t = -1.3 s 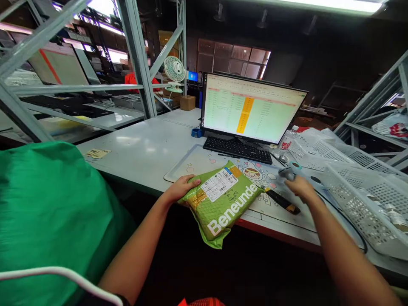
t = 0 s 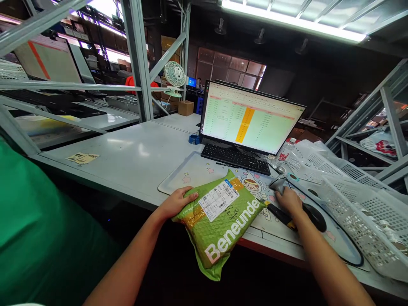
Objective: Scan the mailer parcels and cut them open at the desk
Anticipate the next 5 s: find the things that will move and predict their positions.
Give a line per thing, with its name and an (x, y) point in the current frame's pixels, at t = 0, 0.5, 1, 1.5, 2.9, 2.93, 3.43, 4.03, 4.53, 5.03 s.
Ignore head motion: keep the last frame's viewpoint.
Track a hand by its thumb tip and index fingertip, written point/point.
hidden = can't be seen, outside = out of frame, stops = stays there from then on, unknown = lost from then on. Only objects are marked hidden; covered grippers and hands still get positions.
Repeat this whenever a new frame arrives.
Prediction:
green Beneunder mailer: (220, 218) (218, 219) (217, 215) (217, 217) (211, 194) (211, 194) (206, 196) (208, 195) (213, 193) (206, 198)
black and yellow utility knife: (279, 214) (279, 214) (279, 214) (279, 214) (232, 170) (223, 169) (212, 184) (264, 194) (269, 202) (274, 210)
left hand: (201, 196)/(200, 196) (200, 196)/(200, 194) (198, 192)/(199, 194) (198, 194)/(199, 193) (183, 222)/(197, 220) (183, 223)/(197, 220) (183, 224)/(198, 219) (191, 224)/(203, 219) (213, 184)/(213, 182) (213, 184)/(209, 191)
right hand: (276, 191)/(282, 190) (258, 166)/(258, 165) (249, 170)/(252, 163) (246, 171)/(250, 162) (234, 169)/(228, 165) (226, 168)/(220, 164) (221, 184)/(216, 187) (268, 200)/(264, 192) (242, 175)/(239, 170) (214, 172)/(209, 168)

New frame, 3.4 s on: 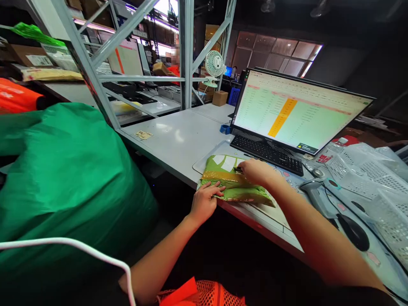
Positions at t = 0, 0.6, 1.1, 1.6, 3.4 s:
green Beneunder mailer: (233, 180) (237, 178) (239, 179) (231, 184) (235, 211)
black and yellow utility knife: (240, 170) (292, 192) (296, 201) (300, 210) (300, 210)
left hand: (211, 198)/(223, 198) (218, 200)/(228, 199) (240, 171)/(240, 169) (241, 171)/(236, 177) (227, 215)/(224, 212)
right hand: (248, 172)/(243, 174) (296, 199)/(292, 190) (271, 168)/(269, 163) (242, 160)/(238, 157) (238, 166)/(238, 167)

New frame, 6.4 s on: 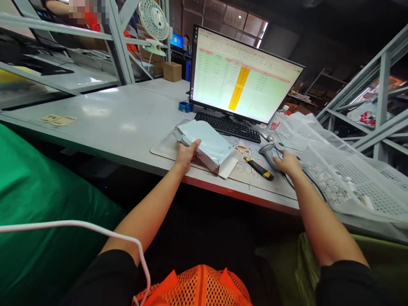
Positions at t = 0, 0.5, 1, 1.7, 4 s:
grey barcode scanner: (270, 154) (264, 141) (256, 132) (263, 144) (267, 150)
right hand: (274, 158)/(280, 153) (261, 152)/(264, 152) (259, 146)/(259, 146) (258, 149)/(266, 144) outside

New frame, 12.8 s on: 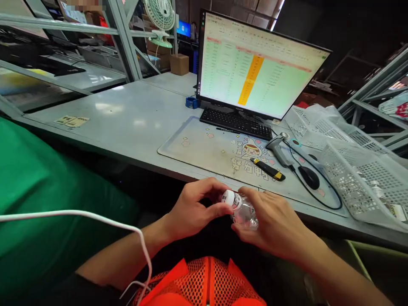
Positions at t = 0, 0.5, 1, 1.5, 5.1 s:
clear plastic drink bottle: (245, 213) (253, 227) (248, 233) (268, 244) (298, 115)
white bottle cap: (228, 199) (230, 206) (230, 214) (231, 231) (308, 101)
left hand: (237, 209)/(232, 195) (232, 209)/(240, 204) (243, 215)/(241, 197) (244, 216)/(249, 212) unknown
right hand: (239, 219)/(237, 195) (241, 235)/(236, 210) (236, 236)/(233, 215) (257, 254)/(245, 224) (260, 165)/(262, 161)

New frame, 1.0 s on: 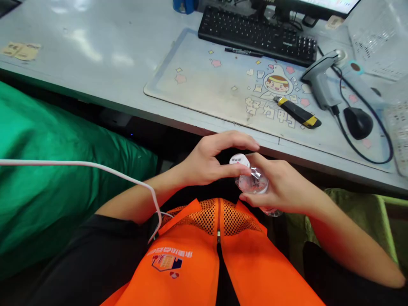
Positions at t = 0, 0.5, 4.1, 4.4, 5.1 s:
black and yellow utility knife: (297, 112) (297, 112) (288, 108) (291, 106) (293, 106)
clear plastic drink bottle: (258, 189) (281, 201) outside stops
white bottle cap: (239, 164) (239, 179) outside stops
left hand: (254, 174)/(254, 151) (255, 176)/(263, 170) unknown
right hand: (243, 191)/(241, 170) (266, 212)/(256, 180) (285, 108)/(288, 103) (286, 109)/(289, 104) (284, 111)/(289, 101)

